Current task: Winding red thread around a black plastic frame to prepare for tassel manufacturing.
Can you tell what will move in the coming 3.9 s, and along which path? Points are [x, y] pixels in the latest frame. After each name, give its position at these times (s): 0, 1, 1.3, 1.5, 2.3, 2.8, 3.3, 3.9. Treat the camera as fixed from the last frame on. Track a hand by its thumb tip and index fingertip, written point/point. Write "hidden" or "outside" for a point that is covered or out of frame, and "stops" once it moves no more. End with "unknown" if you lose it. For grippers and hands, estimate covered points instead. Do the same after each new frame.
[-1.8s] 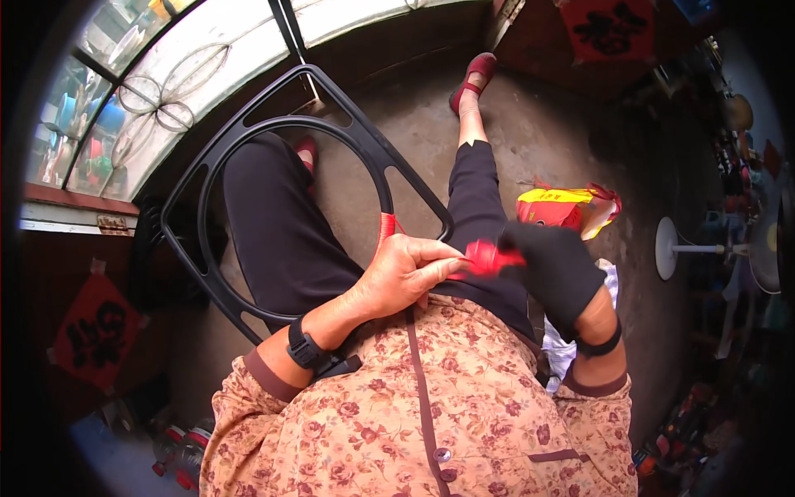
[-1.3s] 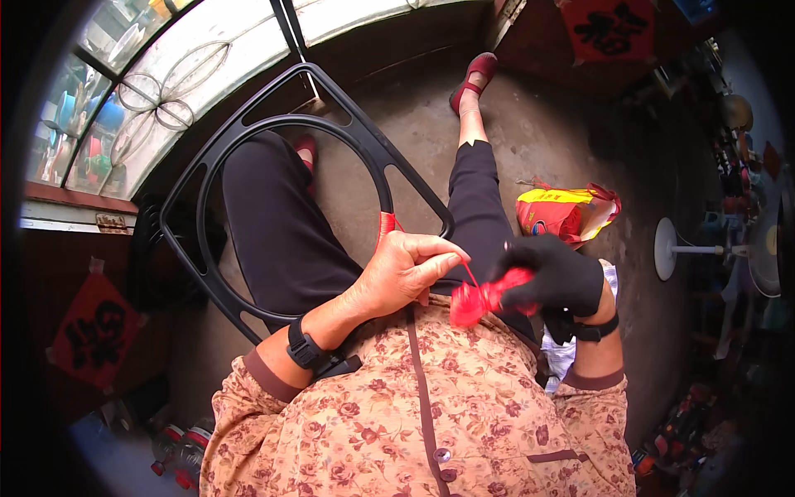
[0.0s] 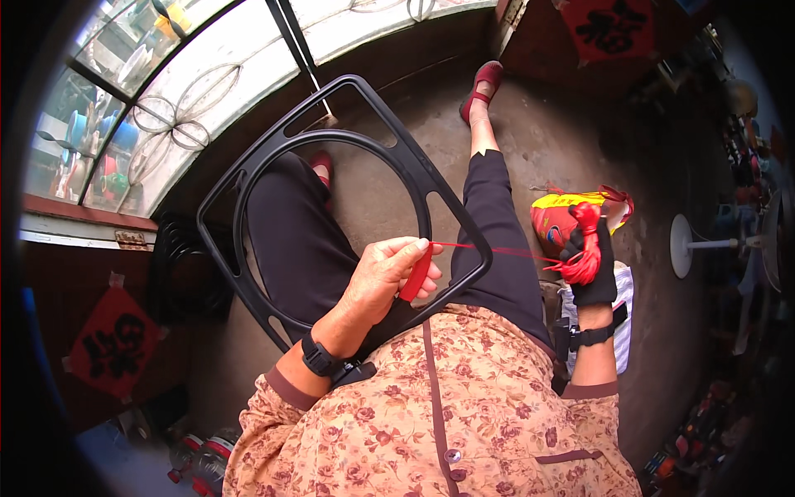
black plastic frame: [340, 224] [360, 229] [348, 231] [351, 231] [346, 232] [343, 229] [354, 229] [355, 231]
red thread bundle: [584, 246] [459, 257] [457, 260] [451, 257] [486, 273] [591, 257] [505, 212] [459, 269]
left hand: [419, 238]/[434, 252] [442, 273]/[452, 286] [432, 266]/[441, 266] [434, 263]/[439, 262] [431, 257]/[434, 261] [422, 250]/[426, 252] [440, 262]/[445, 270] [444, 262]/[449, 268]
right hand: [603, 228]/[583, 222] [471, 236]/[432, 219] [467, 276]/[452, 244] [468, 264]/[454, 239] [501, 270]/[476, 257] [604, 234]/[583, 229] [510, 204]/[517, 183] [462, 248]/[443, 236]

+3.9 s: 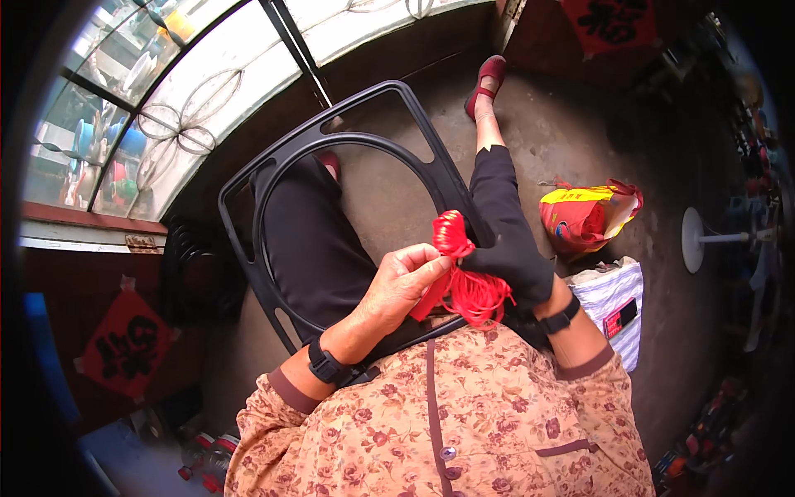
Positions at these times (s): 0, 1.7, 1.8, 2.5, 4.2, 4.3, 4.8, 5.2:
red thread bundle: [462, 267] [417, 229] [431, 245] [467, 300] [434, 205] [402, 230] [460, 275] [469, 288]
right hand: [464, 246]/[446, 234] [467, 174]/[441, 175] [461, 184]/[431, 185] [479, 295]/[464, 271] [477, 193]/[472, 184] [448, 205]/[427, 202] [468, 279]/[459, 260] [477, 292]/[465, 282]

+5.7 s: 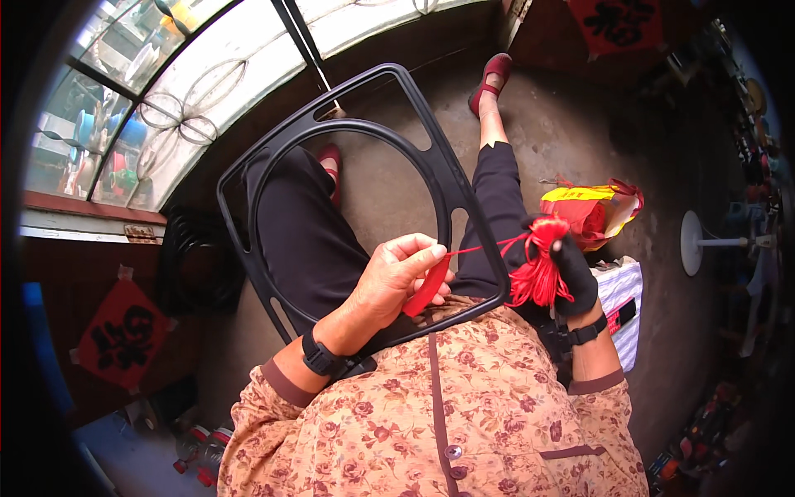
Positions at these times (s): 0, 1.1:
red thread bundle: [542, 262] [472, 276]
right hand: [552, 241]/[528, 229] [494, 258]/[465, 243]

